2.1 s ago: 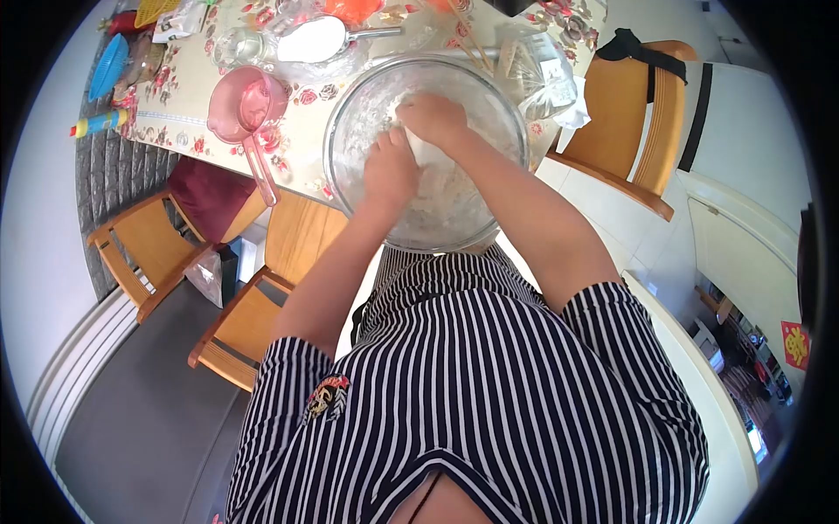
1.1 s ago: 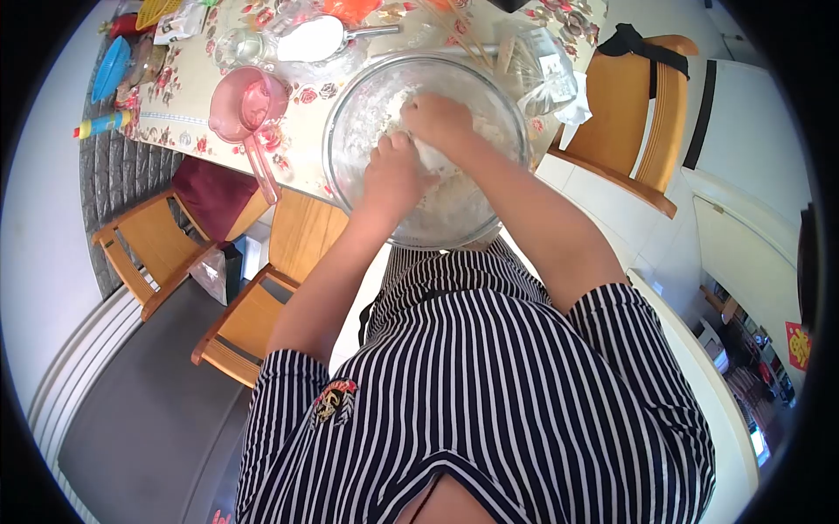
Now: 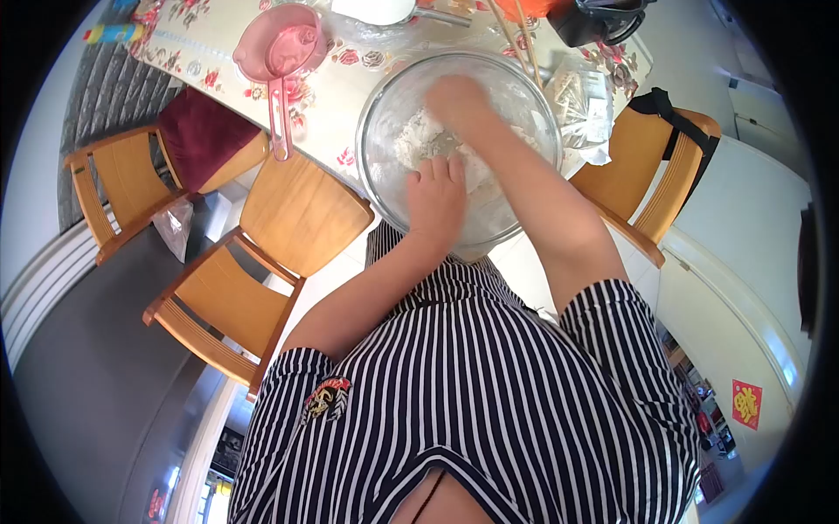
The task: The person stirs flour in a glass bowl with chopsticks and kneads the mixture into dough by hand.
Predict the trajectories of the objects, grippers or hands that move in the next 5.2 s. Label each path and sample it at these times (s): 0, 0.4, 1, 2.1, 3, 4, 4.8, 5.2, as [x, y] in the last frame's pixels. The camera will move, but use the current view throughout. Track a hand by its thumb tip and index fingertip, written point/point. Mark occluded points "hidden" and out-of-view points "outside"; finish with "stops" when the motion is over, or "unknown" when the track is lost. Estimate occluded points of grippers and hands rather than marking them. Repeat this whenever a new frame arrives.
white dough: [465, 162] [472, 165] [470, 164] [465, 137] [474, 134] [458, 135] [456, 133] [458, 156]
left hand: [462, 189]/[451, 162] [460, 200]/[456, 163] [463, 200]/[458, 165] [448, 126]/[445, 94] [458, 127]/[435, 105] [425, 122]/[418, 106] [420, 122]/[417, 103] [436, 161]/[423, 141]
right hand: [437, 109]/[443, 104] [450, 82]/[460, 88] [433, 109]/[440, 106] [418, 200]/[403, 173] [433, 199]/[444, 196] [449, 200]/[447, 190] [431, 196]/[443, 183] [461, 134]/[461, 113]

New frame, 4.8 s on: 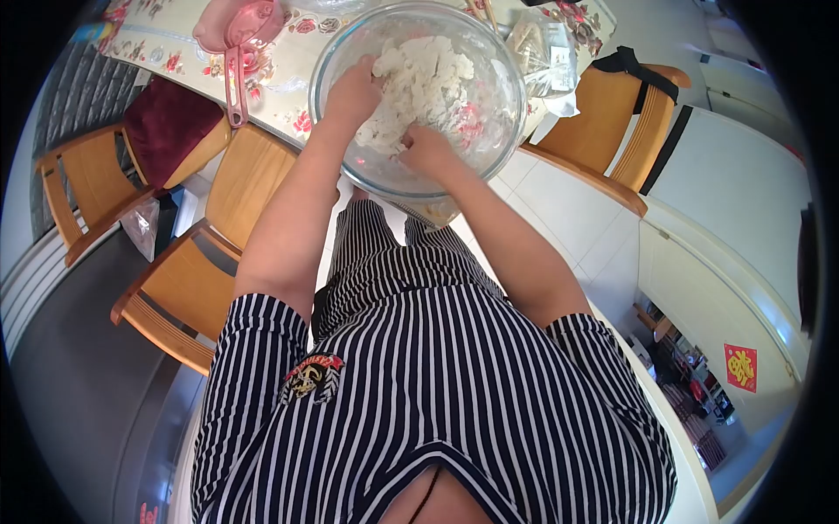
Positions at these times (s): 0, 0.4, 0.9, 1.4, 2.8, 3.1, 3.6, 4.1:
white dough: [417, 89] [419, 108] [426, 96] [427, 110] [423, 111] [426, 124] [424, 104] [422, 107]
left hand: [379, 79]/[375, 62] [397, 115]/[383, 100] [415, 44]/[407, 39] [436, 54]/[421, 57] [413, 100]/[404, 70] [419, 145]/[410, 97] [415, 108]/[409, 80] [420, 94]/[395, 58]
right hand: [395, 156]/[407, 143] [420, 81]/[419, 62] [382, 97]/[375, 84] [459, 70]/[450, 64] [408, 54]/[413, 58] [415, 95]/[415, 93] [420, 78]/[420, 74] [413, 30]/[414, 59]

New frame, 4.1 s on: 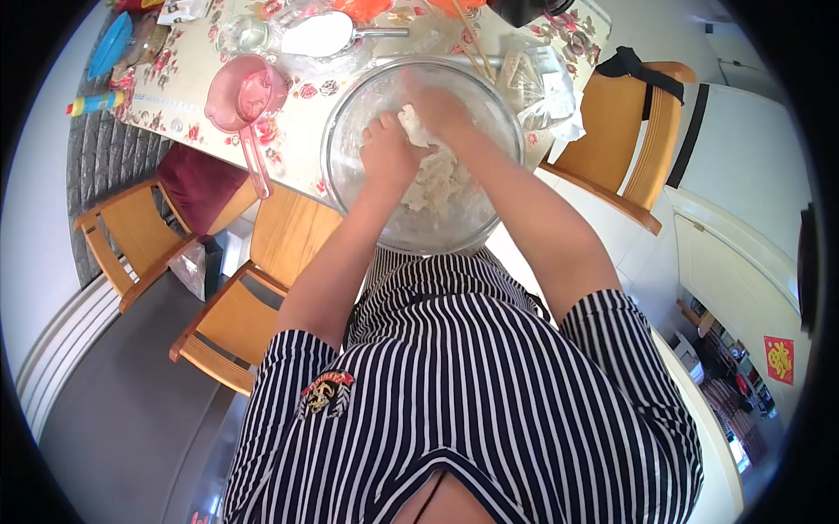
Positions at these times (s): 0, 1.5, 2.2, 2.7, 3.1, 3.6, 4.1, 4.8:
white dough: [426, 160] [425, 153] [418, 132] [420, 109] [420, 84] [413, 99] [411, 133] [427, 130]
large glass mixing bowl: [422, 156] [422, 156] [422, 156] [423, 148] [423, 115] [424, 113] [423, 115] [424, 123]
left hand: [422, 148]/[394, 116] [410, 161]/[400, 137] [409, 169]/[391, 140] [395, 114]/[392, 110] [394, 96]/[391, 95] [404, 114]/[395, 104] [413, 165]/[404, 150] [424, 165]/[408, 121]
right hand: [403, 87]/[412, 112] [405, 136]/[409, 139] [423, 129]/[430, 140] [407, 115]/[419, 125] [403, 97]/[417, 109] [408, 77]/[414, 86] [419, 114]/[425, 123] [412, 112]/[421, 118]

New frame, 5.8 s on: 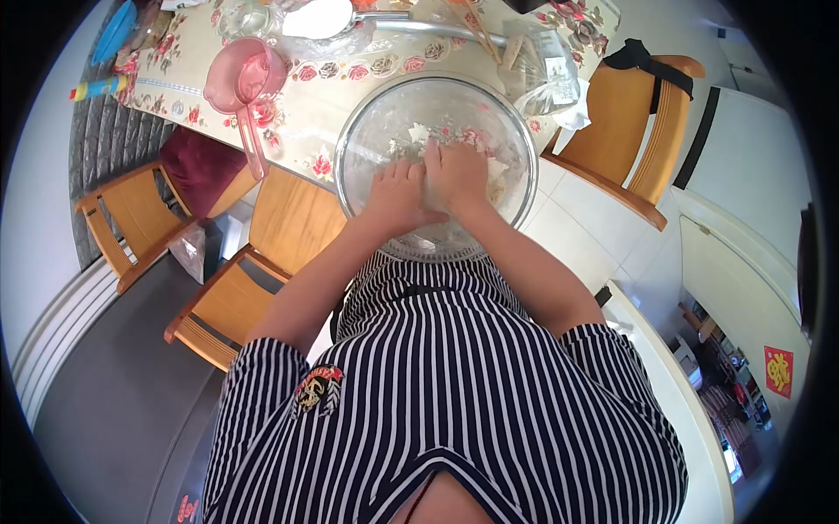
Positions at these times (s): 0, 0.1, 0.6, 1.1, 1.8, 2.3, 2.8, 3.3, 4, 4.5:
white dough: [439, 181] [441, 187] [444, 165] [427, 153] [423, 131] [443, 172] [445, 178] [450, 180] [440, 150] [434, 170]
left hand: [435, 214]/[418, 175] [438, 214]/[421, 180] [435, 182]/[417, 153] [426, 172]/[411, 134] [420, 151]/[409, 129] [426, 192]/[417, 159] [433, 208]/[419, 164] [419, 183]/[410, 168] [428, 202]/[405, 181] [458, 120]/[443, 101]
right hand: [429, 155]/[437, 166] [429, 164]/[436, 175] [418, 135]/[429, 147] [423, 132]/[430, 145] [423, 100]/[434, 112] [429, 152]/[434, 155] [428, 129]/[438, 148] [423, 159]/[431, 166] [398, 165]/[407, 164] [404, 158]/[401, 142]

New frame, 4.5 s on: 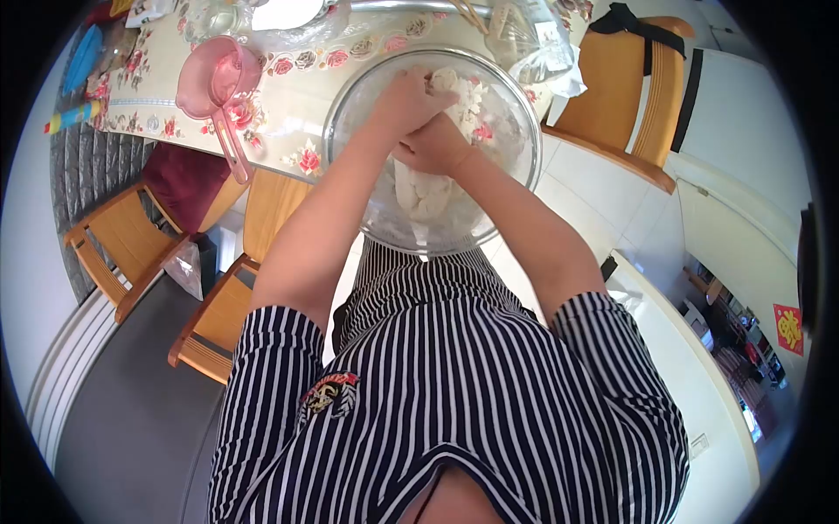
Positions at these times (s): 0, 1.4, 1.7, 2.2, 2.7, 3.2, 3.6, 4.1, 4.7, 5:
white dough: [430, 151] [429, 158] [429, 173] [421, 154] [431, 161] [431, 156] [435, 147] [447, 145] stops
left hand: [450, 95]/[430, 77] [434, 111]/[426, 103] [429, 197]/[422, 153] [410, 151]/[407, 123] [427, 162]/[407, 126] [410, 161]/[408, 135] [431, 156]/[408, 113] [416, 156]/[406, 135] [435, 177]/[411, 138] [419, 165]/[407, 153]
right hand: [396, 142]/[391, 125] [437, 101]/[442, 97] [434, 118]/[432, 118] [408, 126]/[413, 126] [421, 96]/[422, 109] [419, 136]/[421, 132] [407, 97]/[416, 110] [412, 129]/[417, 131] [415, 115]/[421, 124] [414, 142]/[418, 139]

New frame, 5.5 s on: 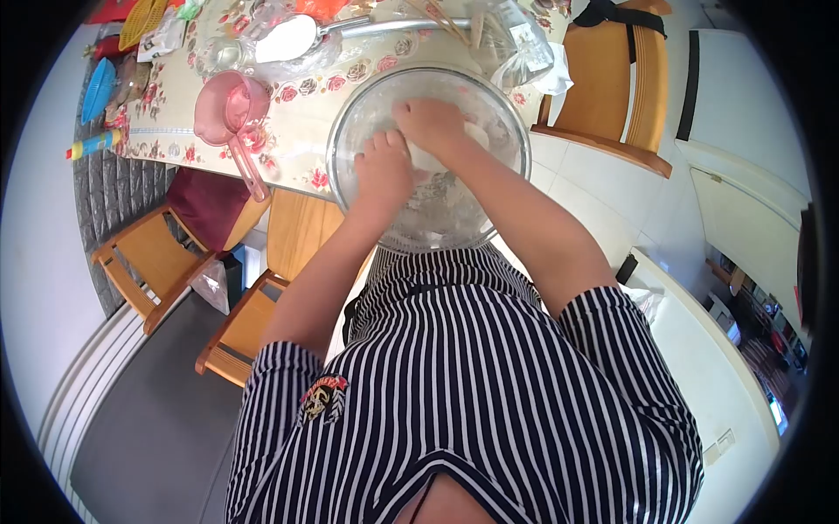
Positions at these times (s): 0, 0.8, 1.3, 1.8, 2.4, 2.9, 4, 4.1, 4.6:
white dough: [433, 152] [437, 138] [446, 155] [430, 155] [439, 142] [436, 163] [428, 170] [429, 167] [425, 191]
left hand: [417, 171]/[390, 137] [435, 172]/[404, 146] [416, 174]/[402, 161] [424, 171]/[396, 145] [417, 169]/[398, 148] [415, 162]/[382, 137] [415, 152]/[411, 134] [417, 142]/[409, 126] [431, 209]/[407, 160]
right hand: [399, 111]/[407, 124] [390, 116]/[401, 121] [404, 152]/[410, 151] [389, 113]/[403, 131] [397, 136]/[405, 137] [436, 112]/[431, 100] [418, 132]/[419, 125] [414, 119]/[418, 116] [404, 164]/[415, 169]

